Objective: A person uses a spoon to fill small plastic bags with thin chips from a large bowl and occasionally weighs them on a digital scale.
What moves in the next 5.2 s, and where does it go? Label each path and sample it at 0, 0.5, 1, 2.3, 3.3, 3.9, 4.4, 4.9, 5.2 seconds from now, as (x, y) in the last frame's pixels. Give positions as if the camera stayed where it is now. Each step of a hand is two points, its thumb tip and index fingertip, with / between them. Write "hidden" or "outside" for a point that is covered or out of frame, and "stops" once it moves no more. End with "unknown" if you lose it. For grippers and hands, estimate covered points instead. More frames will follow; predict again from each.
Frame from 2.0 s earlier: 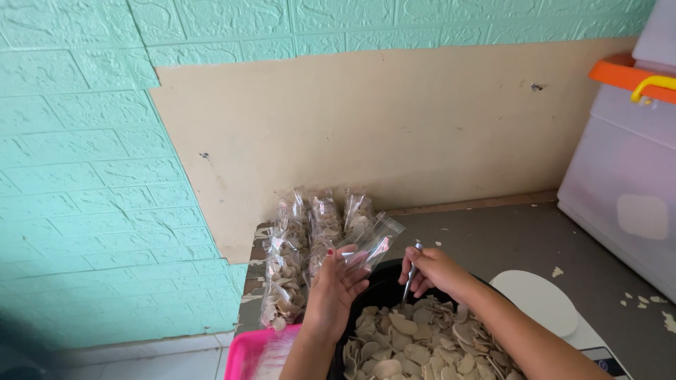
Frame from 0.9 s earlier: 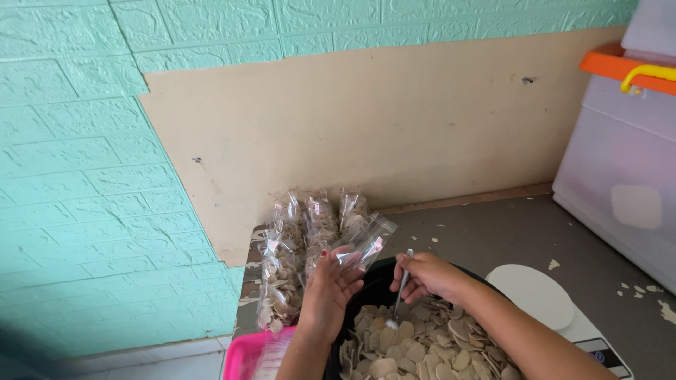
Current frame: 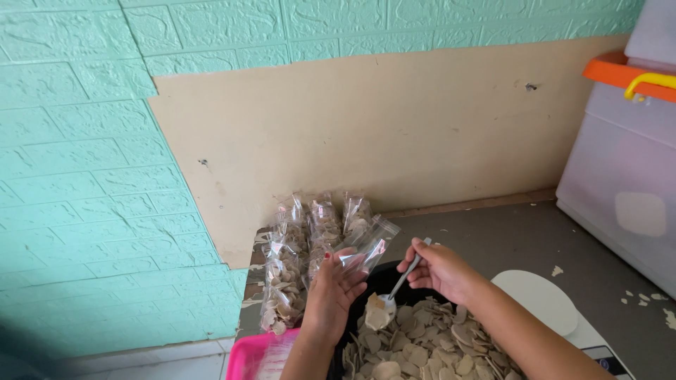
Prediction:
metal spoon: (401, 281) (454, 231) (432, 233) (395, 286) (390, 295) (392, 286) (409, 280) (431, 192) (409, 198)
small clear plastic bag: (367, 249) (374, 254) (379, 266) (367, 251) (371, 255) (363, 249) (356, 250) (375, 257) (376, 256)
left hand: (328, 255)/(353, 251) (339, 253)/(364, 255) (346, 257)/(376, 259) (327, 253)/(355, 250) (331, 256)/(360, 252) (324, 256)/(351, 248) (319, 257)/(344, 247) (331, 254)/(362, 249) (333, 252)/(366, 246)
right hand: (412, 241)/(407, 259) (491, 192)/(473, 212) (464, 202)/(437, 224) (399, 256)/(391, 278) (395, 265)/(387, 284) (405, 255)/(394, 271) (418, 244)/(409, 261) (457, 158)/(442, 175) (434, 164)/(417, 180)

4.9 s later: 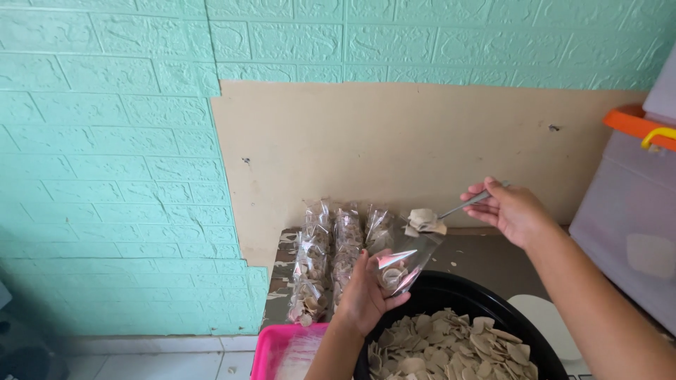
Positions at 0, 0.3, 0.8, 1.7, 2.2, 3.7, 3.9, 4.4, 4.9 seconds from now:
metal spoon: (459, 207) (442, 209) (447, 261) (432, 283) (421, 286) (411, 294) (411, 293) (413, 291) (431, 279)
small clear plastic bag: (405, 260) (405, 259) (397, 250) (389, 249) stops
left hand: (365, 252)/(391, 252) (366, 251)/(394, 250) (369, 251)/(384, 244) (374, 252)/(377, 242) stops
right hand: (487, 178)/(472, 192) (469, 180)/(450, 194) (459, 223)/(447, 237) (426, 256)/(421, 272) (421, 255)/(416, 272) (414, 267)/(407, 282) (415, 265)/(408, 279) (423, 258)/(414, 273) (438, 246)/(428, 259)

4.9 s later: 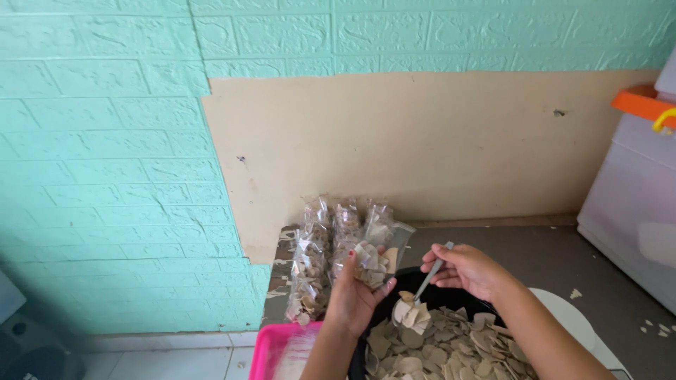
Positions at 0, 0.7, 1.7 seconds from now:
metal spoon: (427, 281) (427, 203) (422, 287)
small clear plastic bag: (378, 254) (394, 255) (382, 252)
left hand: (353, 252)/(370, 245) (363, 251)/(388, 247) (356, 251)/(373, 247)
right hand: (433, 247)/(424, 260) (444, 175)/(430, 187) (418, 263)/(410, 269)

